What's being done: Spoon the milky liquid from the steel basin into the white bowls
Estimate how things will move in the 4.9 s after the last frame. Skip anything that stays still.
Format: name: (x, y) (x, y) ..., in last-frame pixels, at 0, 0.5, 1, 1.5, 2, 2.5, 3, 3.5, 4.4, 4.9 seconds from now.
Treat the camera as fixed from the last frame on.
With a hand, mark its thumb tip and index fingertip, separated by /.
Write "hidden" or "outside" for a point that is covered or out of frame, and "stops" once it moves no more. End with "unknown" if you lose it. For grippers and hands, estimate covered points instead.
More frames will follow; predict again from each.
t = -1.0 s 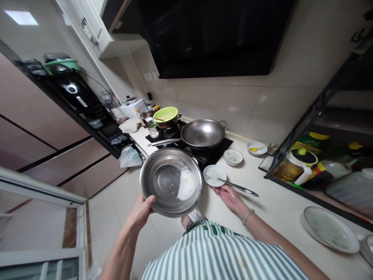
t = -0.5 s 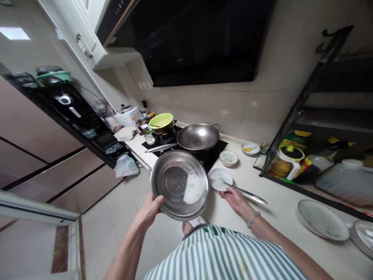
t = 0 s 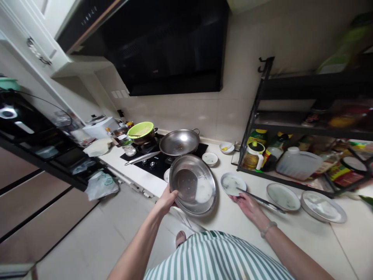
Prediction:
steel basin: (185, 184) (199, 178) stops
long metal spoon: (255, 198) (259, 198) (240, 191) (225, 191) (229, 192) (229, 191) (243, 195) (245, 195) (225, 195) (227, 194)
right hand: (236, 193)/(236, 191) (254, 192)/(259, 191) (237, 199)/(236, 195) (225, 195)/(226, 192) (232, 192)/(235, 193) (233, 191)/(234, 193) (247, 195)/(249, 196) (246, 205)/(243, 198) (229, 195)/(229, 196) (232, 194)/(233, 196)

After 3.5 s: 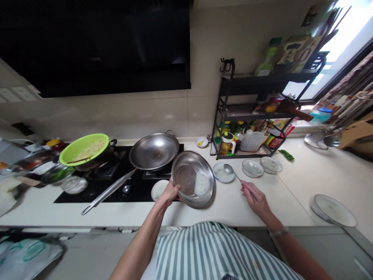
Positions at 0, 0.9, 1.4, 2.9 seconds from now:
long metal spoon: (240, 180) (222, 187) (225, 185) (243, 180)
right hand: (244, 188)/(239, 182) (227, 185)/(225, 185) (231, 184)/(229, 184) (249, 184)/(243, 180)

